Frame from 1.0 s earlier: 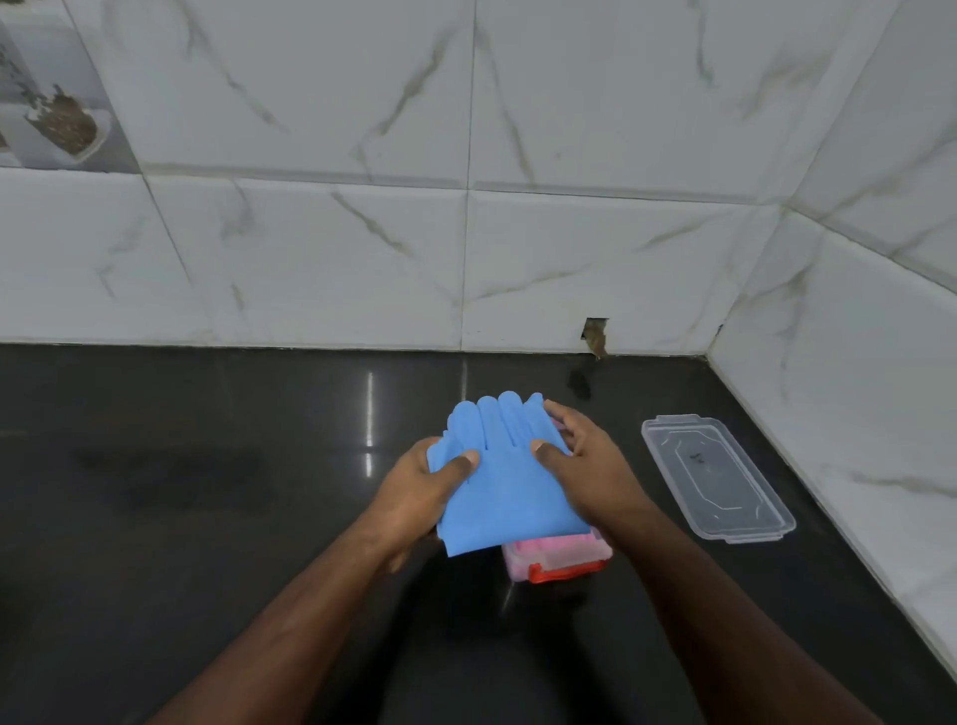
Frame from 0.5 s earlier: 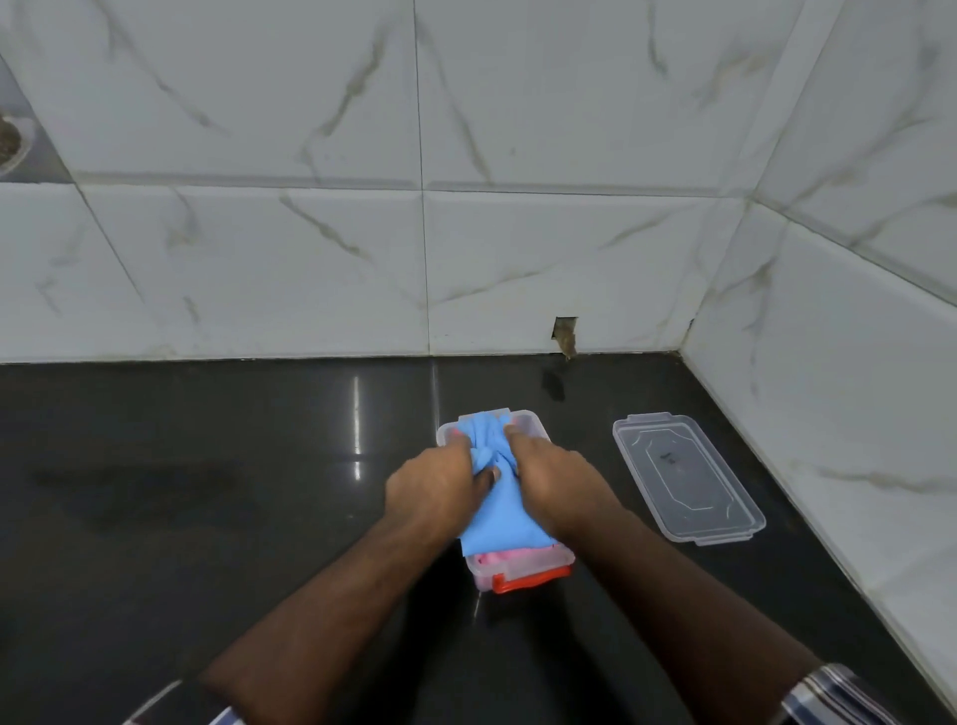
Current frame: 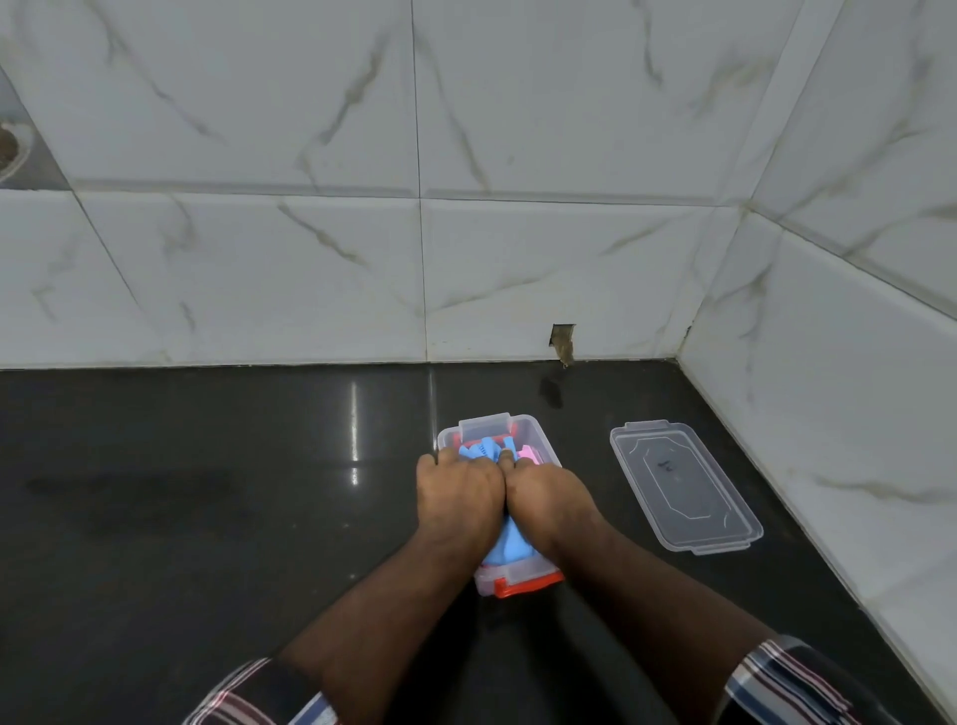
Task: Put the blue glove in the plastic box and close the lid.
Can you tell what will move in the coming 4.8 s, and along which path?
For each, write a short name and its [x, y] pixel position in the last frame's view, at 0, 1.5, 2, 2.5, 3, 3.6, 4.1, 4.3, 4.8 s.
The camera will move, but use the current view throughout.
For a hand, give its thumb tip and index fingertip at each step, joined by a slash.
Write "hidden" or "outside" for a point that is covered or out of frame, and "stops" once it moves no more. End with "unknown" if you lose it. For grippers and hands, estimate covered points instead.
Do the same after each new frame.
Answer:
blue rubber glove: [504, 501] [512, 489] [512, 491] [480, 497] [449, 490] [445, 502] stops
clear plastic box: [502, 508] [502, 508] [502, 508] [483, 508] [441, 510] [450, 512] stops
clear plastic lid: [683, 486] [683, 486] [683, 486] [683, 486] [683, 486] [683, 486] [627, 488] [613, 501] [616, 477]
left hand: [486, 479]/[485, 468] [506, 531]/[495, 467] [501, 538]/[496, 470] [428, 500]/[462, 490] [450, 508]/[433, 516] [590, 482]/[587, 447] [614, 480]/[589, 457] [613, 489]/[579, 474] [612, 448]/[608, 463]
right hand: [507, 483]/[510, 451] [543, 521]/[512, 465] [546, 522]/[524, 476] [498, 488]/[492, 473] [480, 509]/[458, 486] [610, 494]/[607, 477] [619, 513]/[612, 521] [651, 500]/[653, 476] [661, 455]/[652, 447]

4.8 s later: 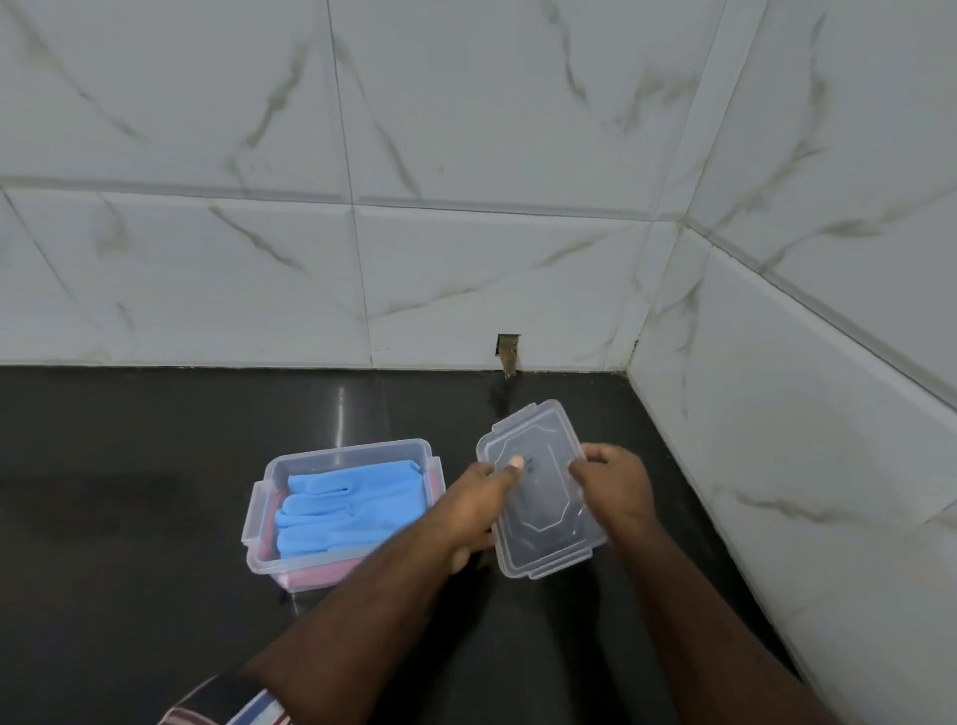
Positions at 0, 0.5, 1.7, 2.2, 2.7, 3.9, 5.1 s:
blue rubber glove: [348, 508] [348, 508] [348, 508] [348, 508] [348, 508] [346, 506] [348, 454]
clear plastic box: [345, 517] [345, 517] [345, 518] [346, 521] [346, 522] [340, 519] [342, 461]
clear plastic lid: [541, 489] [411, 434] [362, 494] [363, 497] [363, 498] [356, 498] [359, 450]
left hand: [519, 457]/[521, 473] [338, 435]/[356, 413] [266, 487]/[281, 470] [265, 483]/[282, 474] [280, 484]/[262, 450] [313, 523]/[302, 438] [292, 512]/[328, 475]
right hand: [576, 467]/[569, 458] [441, 446]/[450, 423] [437, 478]/[431, 488] [439, 482]/[434, 498] [421, 490]/[436, 461] [365, 504]/[401, 430] [373, 503]/[365, 465]

